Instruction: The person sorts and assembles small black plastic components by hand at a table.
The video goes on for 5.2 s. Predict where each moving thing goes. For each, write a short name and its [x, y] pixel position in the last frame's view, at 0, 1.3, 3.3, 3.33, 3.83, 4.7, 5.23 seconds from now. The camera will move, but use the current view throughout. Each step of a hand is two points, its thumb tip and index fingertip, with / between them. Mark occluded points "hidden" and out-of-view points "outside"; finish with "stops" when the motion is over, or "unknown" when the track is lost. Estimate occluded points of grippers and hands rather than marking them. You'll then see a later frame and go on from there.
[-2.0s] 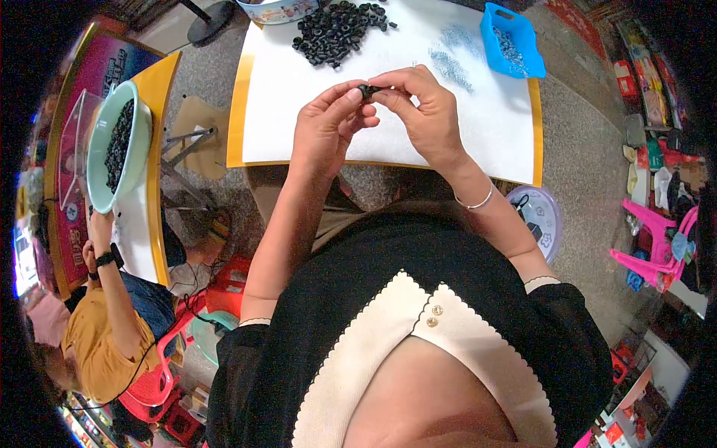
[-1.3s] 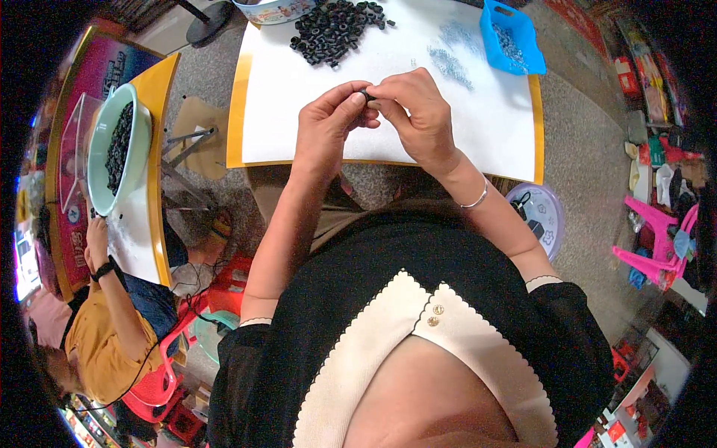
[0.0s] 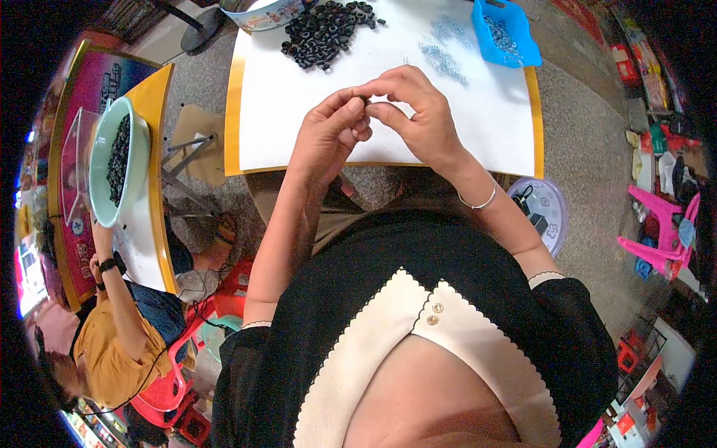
left hand: [356, 98]/[369, 92] [365, 104]/[382, 114] [330, 82]/[334, 78] [331, 84]/[334, 79] [334, 79]/[338, 76] [337, 79]/[341, 77] [334, 76]/[336, 63]
right hand: [372, 110]/[365, 94] [382, 112]/[384, 103] outside outside outside [348, 9]/[349, 6] [352, 70]/[346, 71]

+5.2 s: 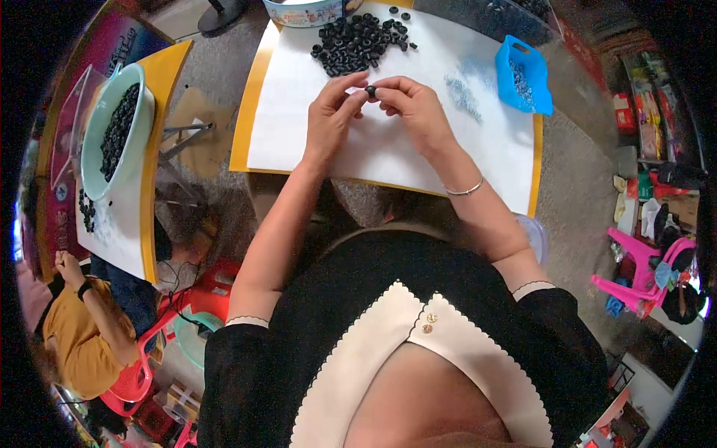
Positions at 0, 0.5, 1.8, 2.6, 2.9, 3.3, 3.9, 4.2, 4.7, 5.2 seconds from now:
round black plastic wheel: [371, 91] [348, 90] [376, 109] [361, 91] [366, 93] [368, 97] [375, 102] [382, 109] [397, 75] [412, 43]
small black plastic clip: hidden hidden hidden [378, 75] [376, 92] [373, 98] hidden hidden hidden hidden
left hand: [362, 92]/[365, 80] [341, 90]/[350, 82] [373, 109]/[383, 103] [352, 91]/[365, 84] [354, 92]/[367, 85] [360, 95]/[369, 89] [369, 98]/[377, 93] [377, 108]/[386, 107] [368, 95]/[383, 101] [350, 93]/[374, 97]
right hand: [380, 90]/[373, 89] [455, 95]/[452, 93] [380, 111]/[394, 112] [382, 78]/[383, 73] [380, 98]/[380, 90] [379, 102]/[377, 93] [379, 110]/[385, 99] [382, 118]/[384, 103] [368, 119]/[368, 97] [417, 50]/[413, 36]

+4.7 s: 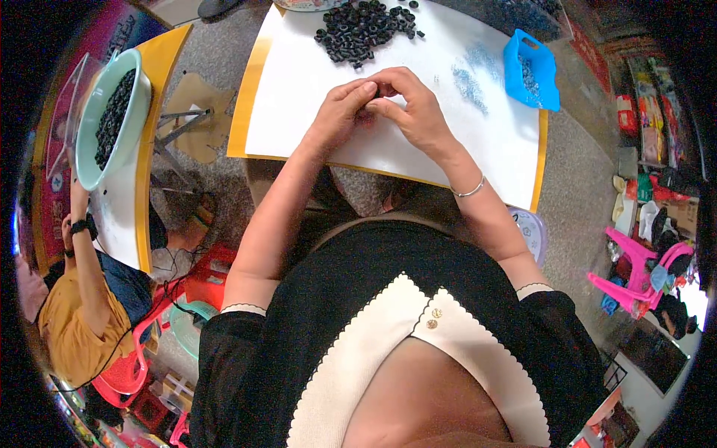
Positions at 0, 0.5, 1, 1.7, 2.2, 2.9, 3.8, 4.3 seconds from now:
round black plastic wheel: [405, 61] [421, 30] hidden hidden hidden hidden hidden hidden
round black plastic wheel: hidden hidden hidden hidden [385, 63] [378, 89] [379, 86] [382, 91]
left hand: [373, 81]/[389, 88] [355, 78]/[380, 84] [364, 71]/[381, 79] [367, 75]/[382, 78] [363, 76]/[374, 69] [373, 88]/[376, 82] stops
right hand: [373, 105]/[373, 83] [427, 37]/[423, 23] outside [360, 28]/[354, 18] [395, 63]/[387, 56] [444, 83]/[442, 81] [389, 91]/[389, 87] [430, 72]/[430, 70]

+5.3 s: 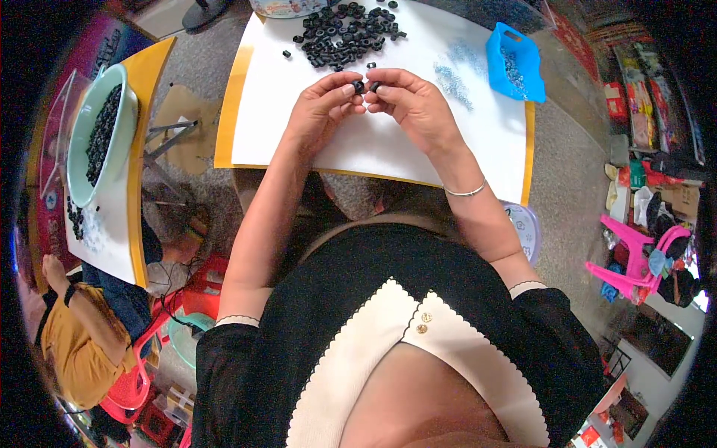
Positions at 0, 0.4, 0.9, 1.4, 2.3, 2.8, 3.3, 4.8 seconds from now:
round black plastic wheel: [357, 86] [357, 87] [361, 89] [363, 92] [363, 92] [364, 92] [358, 92] [385, 131]
left hand: [350, 86]/[358, 77] [349, 86]/[357, 79] [351, 88]/[360, 79] [357, 92]/[364, 83] [354, 93]/[370, 94] [357, 89]/[369, 86] [355, 88]/[364, 80] [373, 121]/[391, 122]
right hand: [383, 89]/[369, 75] [385, 93]/[373, 79] [384, 88]/[378, 86] [376, 91]/[372, 89] [360, 97]/[365, 91] [367, 99]/[364, 81] [370, 94]/[366, 86] [392, 138]/[393, 129]

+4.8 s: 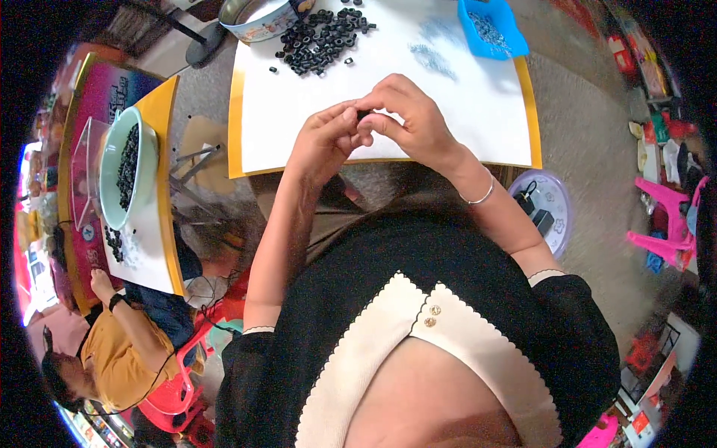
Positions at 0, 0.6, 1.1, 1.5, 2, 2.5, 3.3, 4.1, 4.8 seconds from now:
round black plastic wheel: [363, 114] [367, 119] [368, 124] [363, 123] [362, 124] [359, 125] [361, 127] [364, 132] [352, 132]
left hand: [350, 108]/[371, 106] [349, 114]/[373, 111] [359, 123]/[364, 109] [362, 130]/[359, 112] [360, 129]/[362, 116] [353, 128]/[358, 115] [353, 127]/[363, 118] [358, 130]/[366, 122] [341, 120]/[364, 125]
right hand: [369, 119]/[368, 110] [373, 124]/[370, 113] [383, 130]/[380, 118] [385, 127]/[382, 114] [376, 133]/[384, 126] [371, 132]/[382, 128] [380, 132]/[382, 121] [379, 140]/[381, 131] [378, 136]/[382, 127]

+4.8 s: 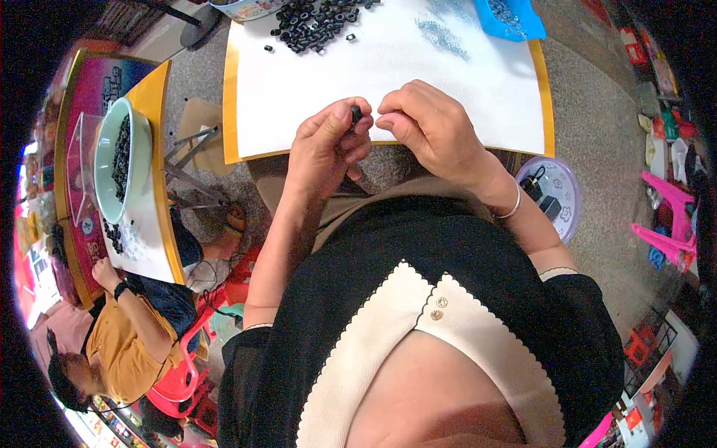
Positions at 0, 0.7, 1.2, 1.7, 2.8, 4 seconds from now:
round black plastic wheel: [355, 114] [362, 108] [364, 104] [367, 89] hidden hidden
left hand: [343, 102]/[367, 106] [340, 99]/[374, 96] [358, 105]/[363, 99] [364, 92]/[364, 85] [324, 62]/[332, 58] [326, 73]/[336, 57]
right hand: [384, 119]/[388, 110] [383, 116]/[377, 97] [384, 95]/[381, 104] [379, 82]/[381, 91] outside [405, 69]/[400, 63]

